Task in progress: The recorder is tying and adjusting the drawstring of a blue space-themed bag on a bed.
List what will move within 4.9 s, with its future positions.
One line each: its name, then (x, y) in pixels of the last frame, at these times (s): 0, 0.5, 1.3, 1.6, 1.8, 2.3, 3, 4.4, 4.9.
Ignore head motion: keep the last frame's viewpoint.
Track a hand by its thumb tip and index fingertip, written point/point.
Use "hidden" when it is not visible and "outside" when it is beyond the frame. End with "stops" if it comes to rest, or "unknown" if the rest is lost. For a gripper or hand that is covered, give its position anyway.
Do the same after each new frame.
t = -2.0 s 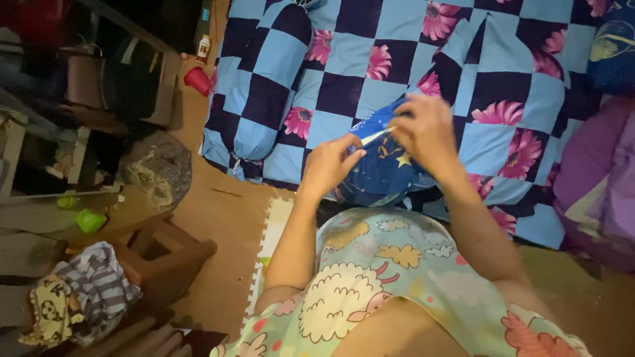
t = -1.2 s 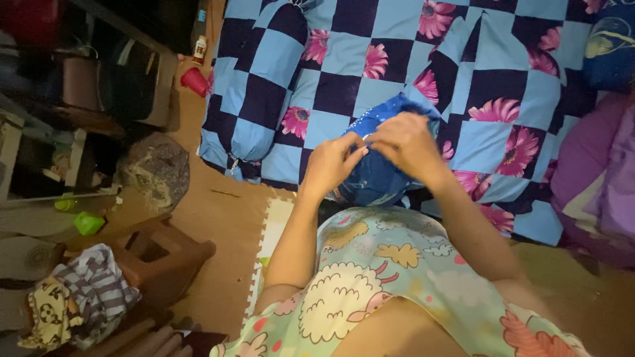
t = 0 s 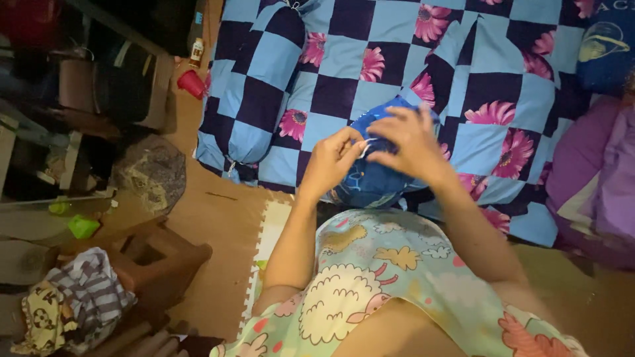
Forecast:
left hand: (364, 145)/(358, 146) (341, 138)/(336, 143) (348, 159)/(343, 163) (366, 156)/(358, 142) (368, 149)/(360, 137) (362, 148)/(352, 141) (345, 138)/(343, 132) (383, 170)/(373, 169) (368, 158)/(354, 162)
right hand: (373, 154)/(374, 133) (387, 139)/(398, 130) (378, 163)/(384, 146) (374, 150)/(364, 135) (372, 150)/(367, 123) (403, 122)/(403, 114) (409, 124)/(407, 117) (379, 162)/(389, 113) (383, 179)/(383, 122)

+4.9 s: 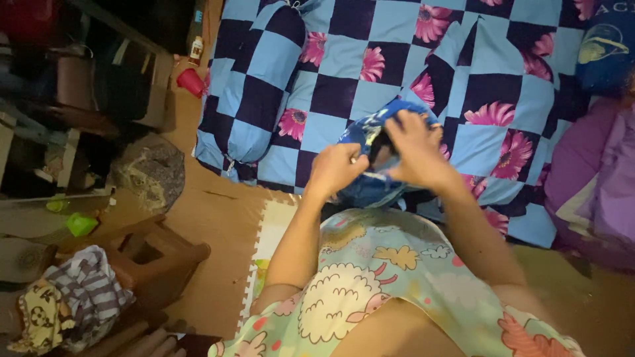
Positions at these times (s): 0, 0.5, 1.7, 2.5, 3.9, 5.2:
blue space-themed drawstring bag: (382, 152) (383, 151) (374, 164) (386, 153) (370, 160) (381, 156)
left hand: (367, 159)/(354, 163) (367, 147)/(351, 160) (345, 150)/(336, 149) (366, 155)/(364, 145) (334, 151)/(330, 153) (368, 180)/(357, 176)
right hand: (383, 179)/(383, 123) (372, 171)/(372, 149) (372, 148)/(367, 140) (359, 178)/(355, 168) (379, 154)/(379, 138) (393, 148)/(397, 125)

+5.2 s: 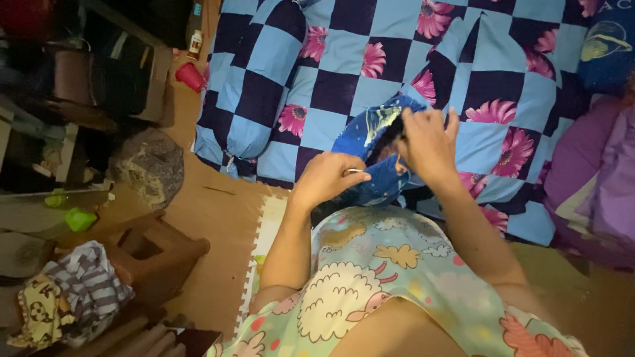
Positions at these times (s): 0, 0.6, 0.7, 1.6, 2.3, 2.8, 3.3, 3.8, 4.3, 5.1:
left hand: (369, 178)/(359, 174) (364, 168)/(369, 160) (371, 171)/(375, 161) (358, 168)/(357, 164) (362, 150)/(351, 150) (375, 152)/(356, 120) (367, 138)/(357, 138) (371, 140)/(363, 135) (368, 146)/(361, 134) (368, 145)/(361, 136)
right hand: (395, 145)/(399, 122) (384, 142)/(385, 123) (369, 151)/(363, 131) (383, 136)/(380, 130) (378, 149)/(374, 132) (383, 137)/(382, 129) (398, 128)/(395, 117) (392, 131)/(389, 118) (386, 134)/(381, 122) (393, 122)/(394, 115)

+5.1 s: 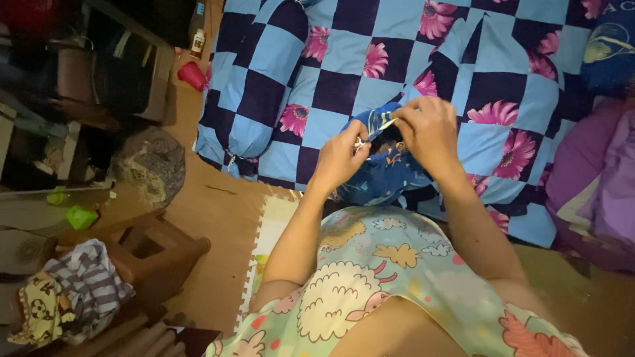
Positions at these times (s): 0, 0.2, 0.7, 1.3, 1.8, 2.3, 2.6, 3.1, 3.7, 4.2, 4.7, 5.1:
left hand: (369, 146)/(362, 136) (373, 146)/(365, 135) (374, 144)/(360, 139) (365, 150)/(354, 153) (339, 152)/(331, 158) (377, 149)/(362, 132) (369, 147)/(359, 139) (364, 149)/(354, 149) (350, 146)/(338, 147) (355, 154)/(349, 146) (365, 158)/(357, 148) (356, 154)/(348, 147)
right hand: (394, 123)/(395, 116) (378, 143)/(374, 130) (378, 144)/(376, 133) (374, 146)/(373, 139) (376, 149)/(383, 129) (378, 148)/(382, 135) (379, 148)/(380, 137) (409, 142)/(415, 135) (415, 134)/(430, 131) (372, 153)/(373, 143) (370, 168)/(376, 168) (399, 140)/(409, 129)

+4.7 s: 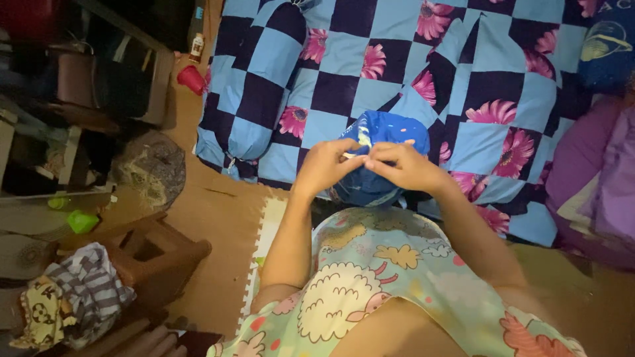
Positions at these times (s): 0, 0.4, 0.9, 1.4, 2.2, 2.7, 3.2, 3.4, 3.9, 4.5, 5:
blue space-themed drawstring bag: (380, 157) (379, 157) (385, 153) (389, 150) (389, 154) (388, 153) (385, 156) (383, 155) (385, 156) (380, 164) (396, 145)
left hand: (363, 158)/(355, 149) (355, 155)/(347, 148) (348, 151)/(341, 151) (362, 169)/(350, 169) (364, 173)/(355, 176) (368, 165)/(358, 168) (356, 159)/(347, 164) (357, 153)/(349, 158) (356, 163)/(352, 169) (350, 147)/(347, 146) (364, 126)/(372, 137)
right hand: (369, 168)/(375, 169) (398, 140)/(408, 129) (419, 132)/(432, 96) (419, 110)/(431, 103) (424, 119)/(428, 106) (397, 133)/(389, 123) (391, 133)/(389, 128) (375, 151)/(373, 138) (377, 138)/(374, 133) (378, 155)/(372, 146) (364, 198)/(343, 191)

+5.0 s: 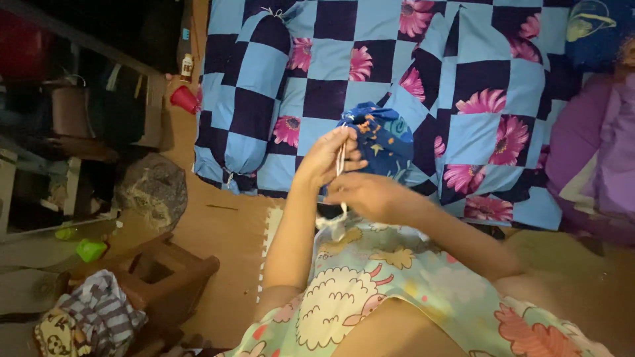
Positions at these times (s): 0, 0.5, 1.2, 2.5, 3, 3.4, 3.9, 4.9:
blue space-themed drawstring bag: (379, 145) (368, 163) (365, 163) (362, 161) (358, 160) (362, 160) stops
left hand: (347, 129)/(356, 139) (364, 147)/(360, 164) (358, 153)/(352, 170) (360, 147)/(360, 160) (341, 145)/(342, 161) (356, 150)/(358, 165) (350, 146)/(354, 160) (353, 137)/(362, 148)
right hand: (353, 201)/(331, 195) (365, 154)/(353, 140) (369, 148)/(365, 132) (363, 155)/(358, 141) (368, 148)/(366, 122) (362, 138)/(359, 132) (380, 142)/(382, 156) (393, 126)/(385, 132)

